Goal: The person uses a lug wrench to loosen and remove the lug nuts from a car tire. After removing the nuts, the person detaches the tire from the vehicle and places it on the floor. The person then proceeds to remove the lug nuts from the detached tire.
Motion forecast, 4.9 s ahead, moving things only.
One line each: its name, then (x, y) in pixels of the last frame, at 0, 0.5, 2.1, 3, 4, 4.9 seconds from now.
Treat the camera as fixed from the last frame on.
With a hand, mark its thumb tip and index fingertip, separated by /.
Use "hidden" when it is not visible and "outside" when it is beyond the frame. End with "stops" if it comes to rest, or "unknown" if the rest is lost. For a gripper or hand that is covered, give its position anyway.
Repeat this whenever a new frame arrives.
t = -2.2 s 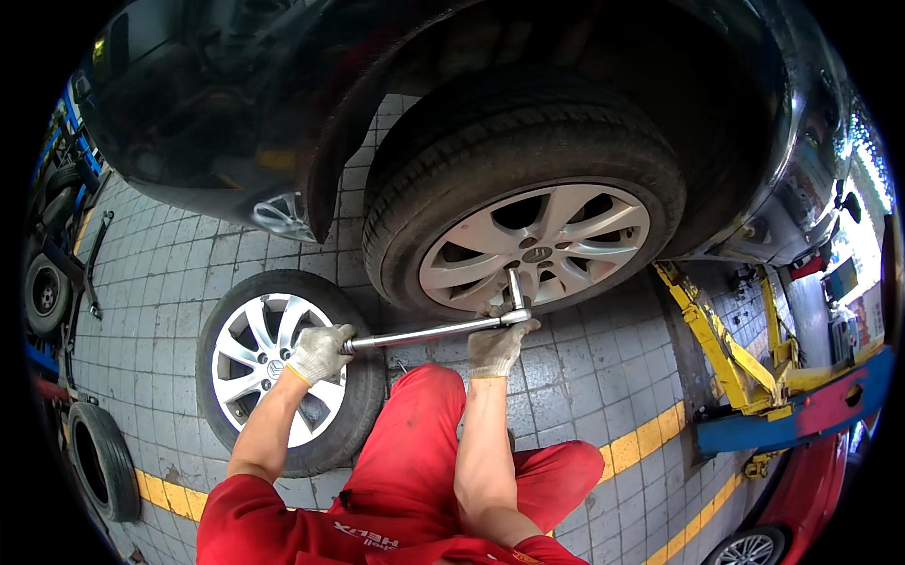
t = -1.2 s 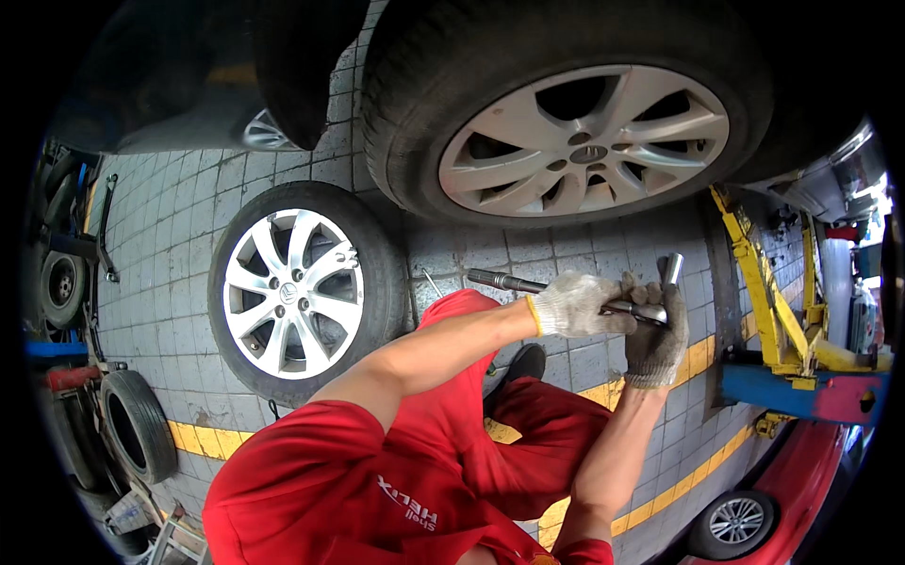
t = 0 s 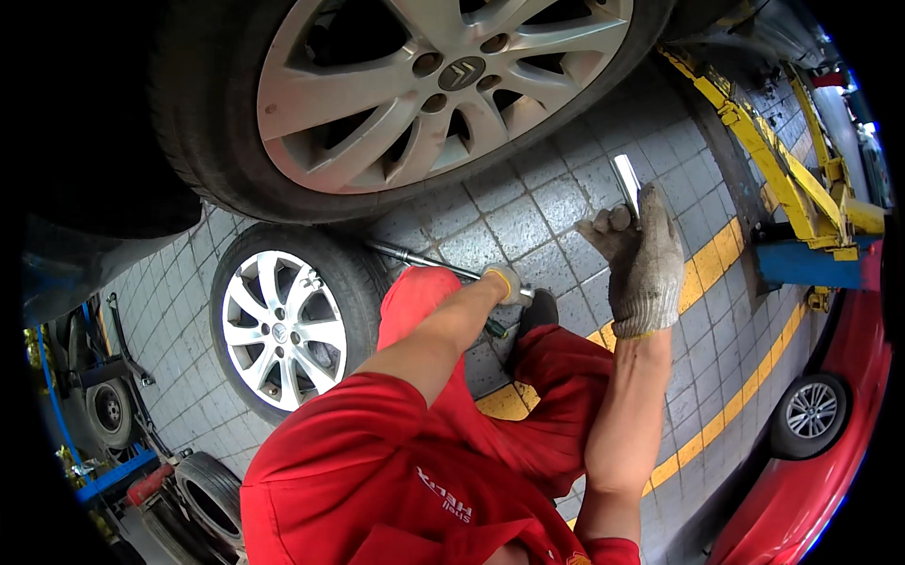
long chrome ratchet wrench: (447, 268) (389, 264) stops
chrome deep socket: (625, 181) (568, 160) (472, 106) (468, 110) (453, 113) (456, 111)
left hand: (529, 305)/(511, 289) (501, 330)/(499, 316) (431, 125)/(419, 116) (435, 130)/(418, 99) (421, 130)/(400, 97) (415, 133)/(403, 92)
right hand: (649, 188)/(628, 193) (589, 172)/(570, 166) (480, 105)/(480, 97) (475, 115)/(484, 103) (468, 115)/(473, 106) (477, 116)/(472, 109)

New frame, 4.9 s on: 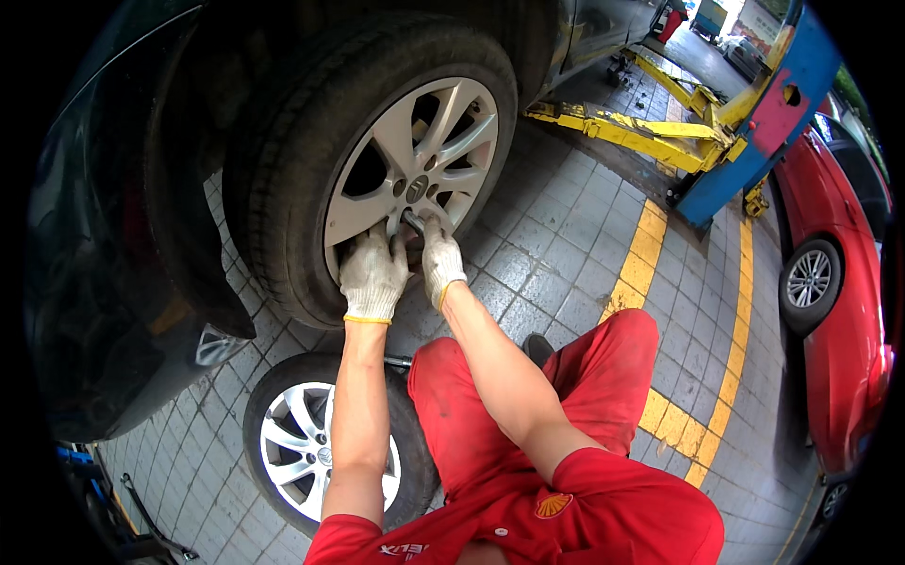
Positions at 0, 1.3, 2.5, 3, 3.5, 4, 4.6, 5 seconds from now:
chrome deep socket: (413, 220) (402, 222) (397, 220) (410, 219) (410, 225) (398, 210) (416, 243) (438, 202)
steel lug bolt: (406, 213) hidden hidden (403, 212) (400, 217) (400, 228) (399, 242) (399, 252)
left hand: (398, 238)/(380, 215) (386, 238)/(368, 213) (382, 235)/(361, 213) (401, 237)/(378, 222) (397, 241)/(373, 214) (392, 227)/(379, 202) (370, 243)/(377, 231) (379, 258)/(383, 243)
right hand: (428, 217)/(421, 216) (403, 223)/(408, 212) (405, 222)/(405, 217) (418, 219)/(416, 219) (407, 226)/(412, 214) (411, 207)/(414, 204) (437, 238)/(428, 236) (452, 195)/(440, 202)

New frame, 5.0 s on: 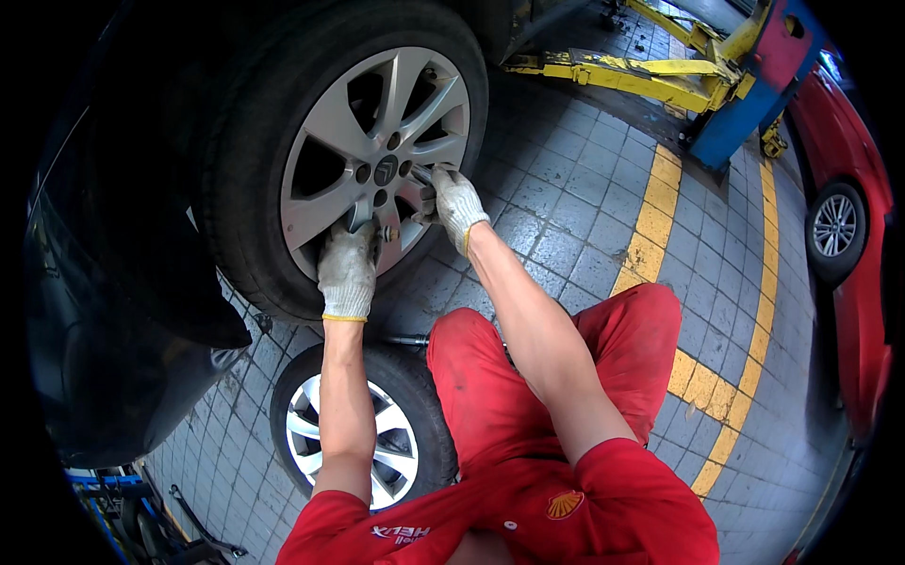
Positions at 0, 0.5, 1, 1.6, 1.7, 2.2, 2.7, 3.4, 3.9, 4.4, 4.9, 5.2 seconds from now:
chrome deep socket: (423, 175) (415, 172) (426, 170) (422, 174) (421, 167) (423, 173) (412, 173) (408, 171) (401, 169) (390, 169) (422, 169) (454, 168)
left hand: (368, 242)/(371, 226) (373, 243)/(374, 226) (384, 238)/(384, 222) (427, 356)/(427, 346) (427, 350)/(423, 337) (416, 341)/(410, 341) (410, 344)/(404, 344) (407, 341)/(401, 344) (408, 340)/(400, 337) (406, 338)/(399, 337) (417, 340)/(408, 341) (437, 340)/(431, 340)
right hand: (436, 166)/(427, 175) (423, 159)/(421, 162) (427, 165)/(437, 158) (432, 167)/(425, 179) (431, 164)/(431, 164) (425, 175)/(427, 171) (414, 179)/(425, 168) (400, 172)/(409, 161) (408, 166)/(418, 162) (399, 163)/(407, 162) (430, 164)/(447, 154) (464, 172)/(489, 156)

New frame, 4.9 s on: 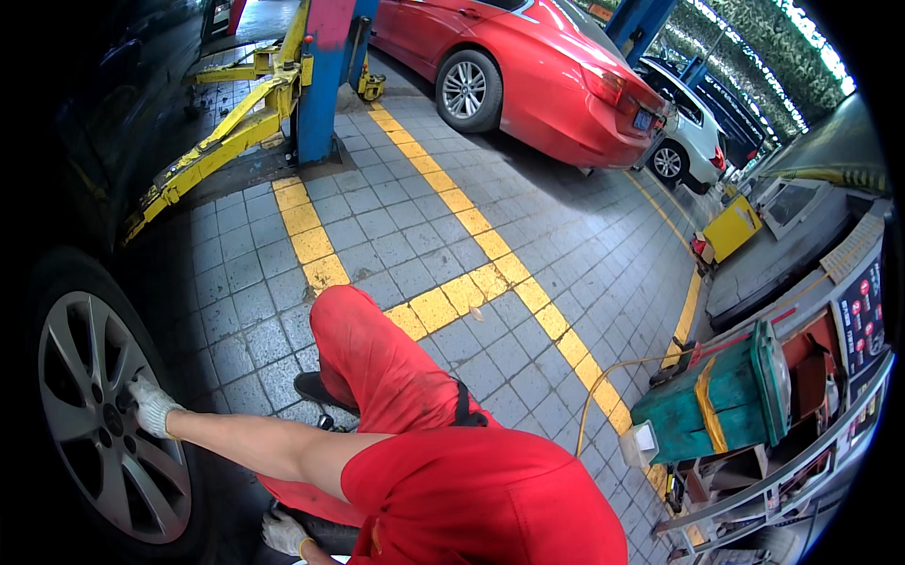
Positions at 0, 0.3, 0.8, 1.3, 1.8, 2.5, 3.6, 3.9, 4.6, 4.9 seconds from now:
chrome deep socket: (127, 403) (136, 381) (132, 410) (134, 390) (129, 407) (138, 399) (264, 497) (219, 453) (125, 415) hidden
steel lug bolt: hidden hidden (125, 413) (122, 395) (124, 410) (127, 403) (272, 505) hidden hidden hidden
left hand: (271, 510)/(270, 517) (276, 495)/(275, 500) (278, 511)/(278, 517) (273, 503)/(273, 507) (277, 511)/(278, 516) (273, 508)/(272, 514) (279, 506)/(276, 508) stops
right hand: (126, 394)/(127, 373) (142, 377)/(143, 346) (129, 403)/(135, 406) (129, 384)/(128, 370) (132, 409)/(128, 395) (140, 388)/(138, 394) (256, 492)/(262, 481) (210, 445)/(221, 436) (125, 400)/(132, 404) (110, 377)/(113, 377)

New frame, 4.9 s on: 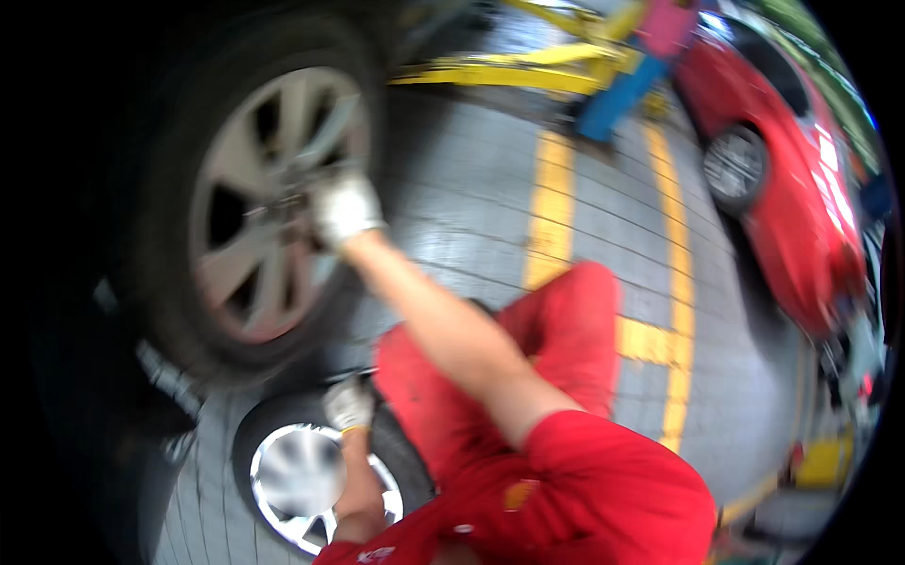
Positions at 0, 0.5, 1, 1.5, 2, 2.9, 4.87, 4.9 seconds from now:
left hand: (361, 386)/(355, 382) (340, 386)/(329, 380) (350, 384)/(340, 377) (361, 382)/(351, 377) (354, 387)/(348, 391) (359, 384)/(356, 389) stops
right hand: (308, 178)/(308, 179) (255, 189)/(271, 167) (259, 205)/(261, 222) (305, 199)/(306, 188) (280, 193)/(284, 184) (297, 190)/(296, 170) (294, 186)/(292, 161) (293, 180)/(297, 154)

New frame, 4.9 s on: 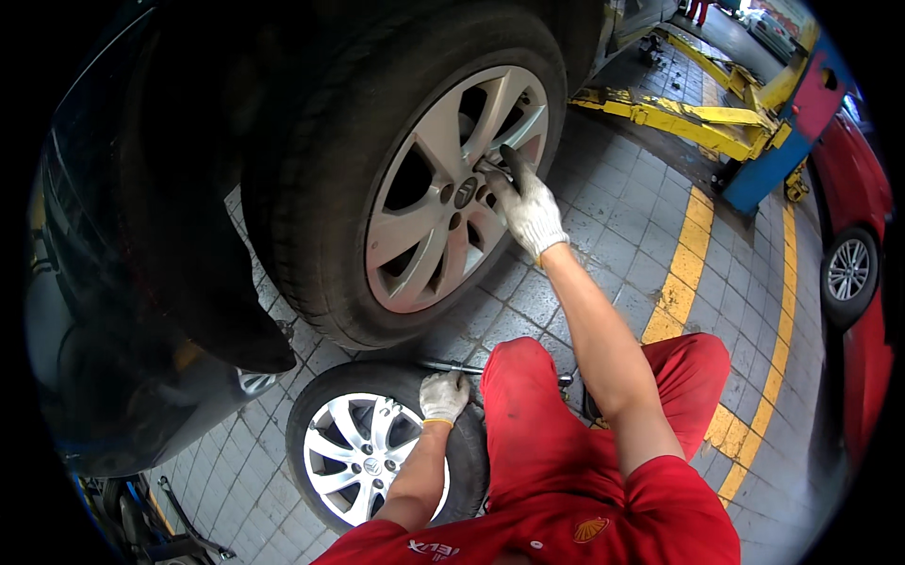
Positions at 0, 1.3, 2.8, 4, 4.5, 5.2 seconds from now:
right hand: (498, 171)/(505, 147) (494, 174)/(497, 163) (495, 181)/(499, 161) (487, 178)/(488, 172) (495, 173)/(501, 157) (506, 183)/(504, 169)

